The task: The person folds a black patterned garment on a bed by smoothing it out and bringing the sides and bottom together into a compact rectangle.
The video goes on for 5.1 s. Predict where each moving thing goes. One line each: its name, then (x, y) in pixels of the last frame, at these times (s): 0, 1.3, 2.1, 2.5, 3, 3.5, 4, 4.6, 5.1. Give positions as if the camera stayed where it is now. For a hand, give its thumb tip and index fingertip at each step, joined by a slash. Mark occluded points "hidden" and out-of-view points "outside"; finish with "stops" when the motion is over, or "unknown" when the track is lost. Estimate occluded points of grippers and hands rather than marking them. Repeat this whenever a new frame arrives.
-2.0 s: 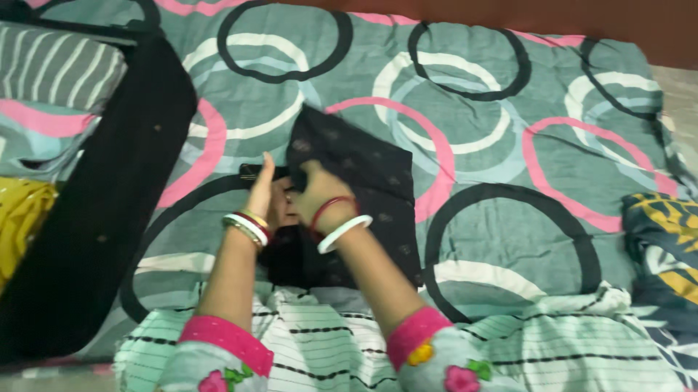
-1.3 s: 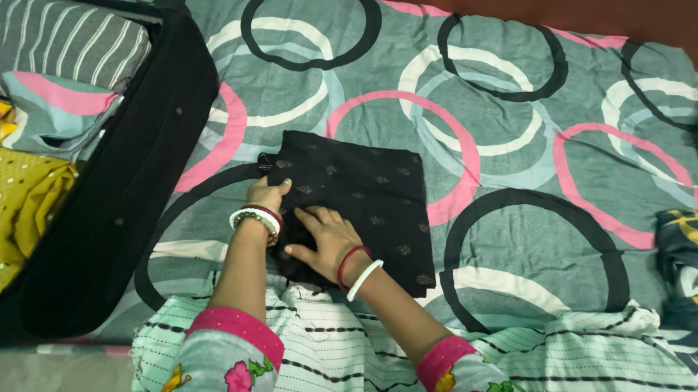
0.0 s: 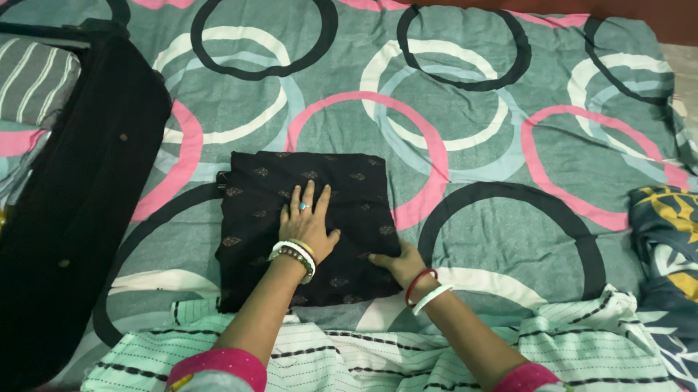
black patterned garment: (309, 229) (327, 249) (336, 241) (340, 240) (359, 238) (375, 243) (379, 244) (379, 245) (372, 246)
left hand: (338, 233)/(326, 184) (416, 285)/(415, 269) (421, 289)/(420, 279) (321, 212)/(278, 189) (305, 204)/(277, 194) (319, 202)/(319, 200) (316, 174)/(303, 171) (353, 181)/(337, 161) (394, 170)/(374, 163)
right hand: (371, 257)/(374, 240) (395, 175)/(397, 181) (407, 178)/(407, 183) (402, 229)/(403, 223) (411, 235)/(415, 214) (430, 217)/(443, 209) (436, 189)/(436, 190) (435, 243)/(447, 239) (432, 249)/(447, 241)

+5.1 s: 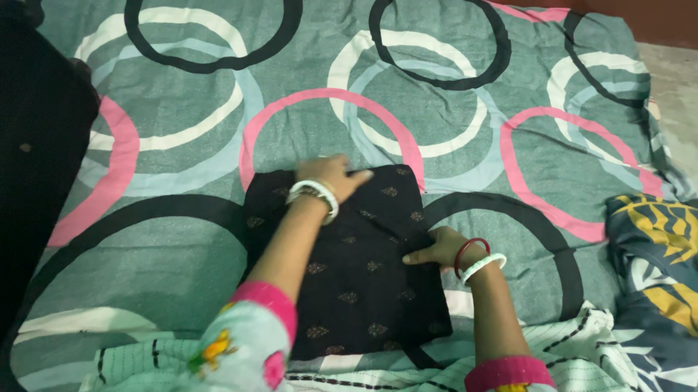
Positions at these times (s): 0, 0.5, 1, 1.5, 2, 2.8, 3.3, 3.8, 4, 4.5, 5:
black patterned garment: (344, 259) (339, 259) (333, 257) (333, 255) (333, 250) (339, 259) (339, 254) (340, 253) (340, 252) (339, 248) (336, 243)
left hand: (367, 177)/(346, 168) (403, 185)/(389, 162) (372, 239)/(376, 196) (300, 239)/(271, 190) (296, 274)/(245, 232) (285, 249)/(283, 238) (276, 236)/(235, 202) (275, 269)/(265, 198) (276, 272)/(263, 202) (290, 247)/(267, 237) (287, 249)/(263, 236)
right hand: (408, 261)/(424, 251) (401, 235)/(423, 251) (385, 210)/(397, 184) (368, 226)/(394, 187) (373, 262)/(393, 219) (403, 244)/(408, 230) (418, 263)/(431, 187) (411, 261)/(406, 203) (409, 261)/(409, 201) (403, 258)/(421, 191) (410, 261)/(410, 206)

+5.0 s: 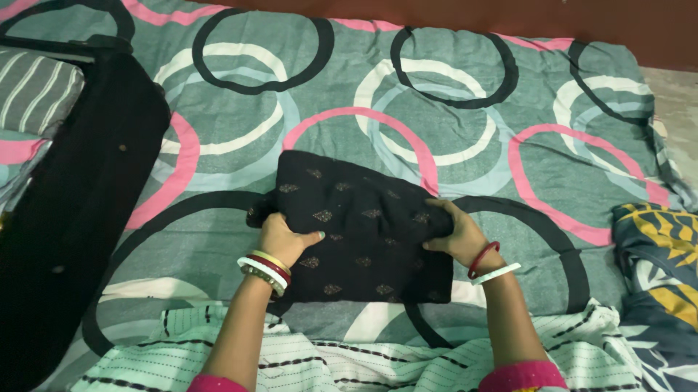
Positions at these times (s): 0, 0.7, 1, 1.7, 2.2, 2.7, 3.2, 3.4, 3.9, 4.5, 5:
black patterned garment: (361, 232) (372, 247) (369, 243) (403, 244) (390, 246) (383, 242) (377, 245) (378, 243) (381, 241) (383, 242) (388, 239)
left hand: (320, 235)/(299, 225) (329, 244)/(318, 227) (328, 241)/(316, 222) (325, 228)/(314, 198) (335, 232)/(330, 219) (331, 235)/(311, 216) (323, 229)/(312, 217) (290, 217)/(296, 223) (292, 233)/(297, 232) (315, 248)/(310, 243) (328, 251)/(323, 242)
right hand: (425, 248)/(425, 202) (437, 255)/(437, 216) (440, 254)/(446, 224) (488, 211)/(490, 180) (450, 220)/(465, 211) (442, 231)/(454, 211) (436, 234)/(451, 223) (434, 224)/(457, 206) (347, 248)/(340, 234) (322, 273)/(337, 234) (355, 229)/(358, 217)

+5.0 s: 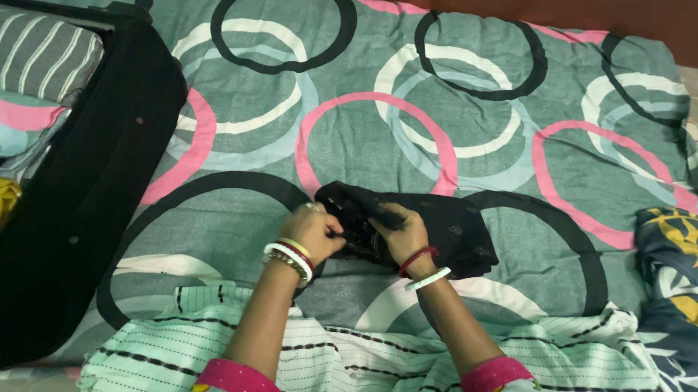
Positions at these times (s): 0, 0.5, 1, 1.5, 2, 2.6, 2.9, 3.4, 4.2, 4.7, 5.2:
black patterned garment: (406, 232) (407, 232) (405, 234) (402, 234) (398, 233) stops
left hand: (343, 241)/(338, 231) (356, 245)/(354, 237) (335, 220)/(341, 232) (326, 224)/(318, 221) (385, 236)/(386, 196) (369, 232)/(349, 192) (357, 223)/(333, 187) (390, 241)/(389, 204) (365, 229)/(339, 191) (350, 213)/(324, 206) (345, 210)/(345, 210)
right hand: (371, 220)/(375, 207) (368, 222)/(371, 211) (359, 252)/(350, 220) (351, 249)/(363, 216) (399, 226)/(399, 197) (411, 234)/(445, 205) (433, 229)/(468, 209) (393, 233)/(401, 200) (415, 227)/(449, 200) (451, 223)/(473, 227) (465, 218)/(465, 226)

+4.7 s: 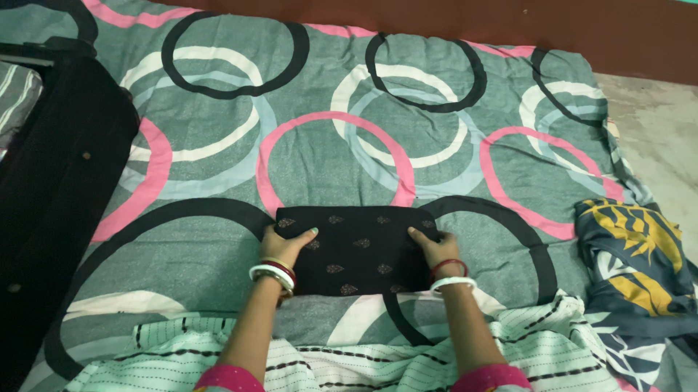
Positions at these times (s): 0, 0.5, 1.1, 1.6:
left hand: (314, 230)/(288, 225) (309, 227)/(309, 227) (346, 238)/(331, 205) (347, 239)/(329, 207)
right hand: (411, 230)/(433, 233) (424, 224)/(425, 232) (420, 253)/(447, 257) (372, 256)/(365, 253)

